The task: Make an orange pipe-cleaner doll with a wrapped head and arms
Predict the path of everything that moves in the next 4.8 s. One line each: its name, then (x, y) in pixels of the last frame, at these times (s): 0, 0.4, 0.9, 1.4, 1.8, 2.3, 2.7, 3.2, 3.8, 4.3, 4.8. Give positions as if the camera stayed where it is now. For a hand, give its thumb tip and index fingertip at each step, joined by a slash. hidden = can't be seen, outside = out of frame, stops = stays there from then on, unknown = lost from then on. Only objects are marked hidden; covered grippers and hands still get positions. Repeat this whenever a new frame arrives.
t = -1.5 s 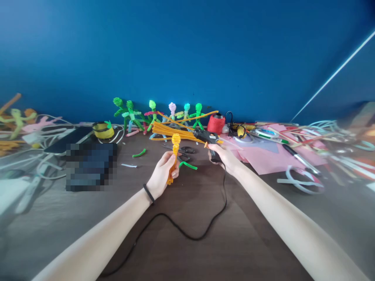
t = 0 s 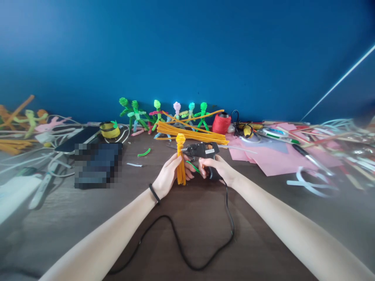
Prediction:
black hot glue gun: (206, 151) (207, 149) (207, 149) (206, 151) (206, 151) (206, 151) (206, 151) (207, 149) (219, 147) (217, 150) (218, 152)
right hand: (199, 160)/(203, 171) (202, 160)/(205, 168) (202, 160)/(205, 167) (201, 162)/(203, 167) (200, 162)/(205, 168) (200, 162)/(207, 171) (200, 162)/(206, 171) (201, 158)/(203, 165) (214, 149)/(215, 154) (218, 148)/(223, 157) (199, 165)/(200, 170)

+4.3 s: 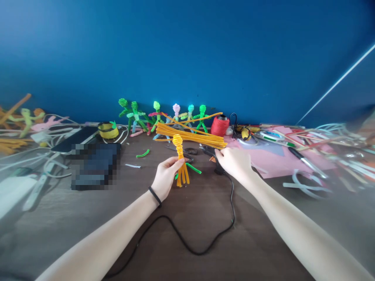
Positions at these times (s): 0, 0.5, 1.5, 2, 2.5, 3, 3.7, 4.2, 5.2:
orange pipe-cleaner doll: (180, 154) (179, 153) (179, 153) (181, 153) (182, 153) (183, 154) (183, 154) (184, 154) (188, 156)
green pipe cleaner: (189, 165) (189, 165) (181, 156) (183, 156) (184, 156) (185, 157) (182, 156) (182, 157) (186, 158)
left hand: (184, 161)/(186, 160) (184, 160)/(186, 159) (184, 160)/(185, 162) (184, 160)/(187, 164) (187, 162)/(189, 162) (187, 163)/(187, 164) (182, 156)/(181, 174) (180, 156)/(183, 170) (183, 159)/(184, 173)
right hand: (216, 150)/(221, 159) (197, 167)/(199, 172) (193, 167)/(194, 172) (193, 167)/(195, 172) (193, 166)/(197, 173) (193, 167)/(198, 173) (191, 167)/(195, 174) (193, 166)/(198, 172) (194, 167)/(199, 174)

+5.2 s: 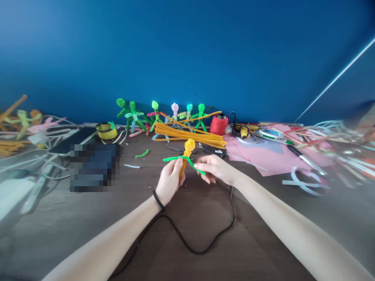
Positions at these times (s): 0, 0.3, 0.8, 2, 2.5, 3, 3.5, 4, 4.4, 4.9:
green pipe cleaner: (185, 158) (186, 158) (186, 159) (184, 159) (184, 160) (185, 160) (186, 161) (189, 162) stops
left hand: (182, 158)/(184, 172) (186, 160)/(187, 172) (189, 164)/(187, 167) (184, 158)/(183, 175) (185, 158)/(186, 170) (187, 159)/(186, 167) (187, 160)/(185, 176) (191, 162)/(189, 173) stops
right hand: (194, 166)/(199, 174) (194, 168)/(201, 175) (193, 168)/(200, 176) (192, 167)/(199, 175) (192, 169)/(198, 175) (192, 169)/(199, 175) (190, 169)/(197, 178) (192, 164)/(193, 169) stops

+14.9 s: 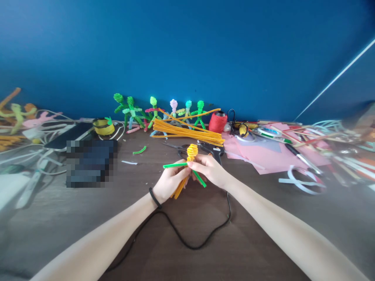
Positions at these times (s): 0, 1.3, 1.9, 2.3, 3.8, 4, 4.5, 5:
orange pipe-cleaner doll: (190, 161) (186, 157) (187, 157) (188, 160) (181, 156) (178, 154) (167, 152) (169, 151)
green pipe cleaner: (188, 165) (184, 160) (185, 161) (186, 163) (181, 158) (177, 156) (167, 153) (169, 152)
long orange pipe cleaner: (178, 120) (178, 120) (178, 120) (178, 120) (178, 121) (180, 112) (207, 180) (247, 192)
left hand: (193, 167)/(190, 172) (187, 159)/(183, 172) (189, 159)/(185, 172) (188, 162)/(188, 176) (182, 158)/(185, 167) (179, 156)/(183, 165) (171, 153)/(173, 165) (173, 154)/(177, 161)
right hand: (188, 163)/(189, 169) (187, 165)/(192, 166) (188, 163)/(190, 160) (188, 163)/(186, 160) (198, 130)/(194, 129) (199, 123)/(197, 124) (242, 183)/(244, 186) (181, 171)/(181, 165)

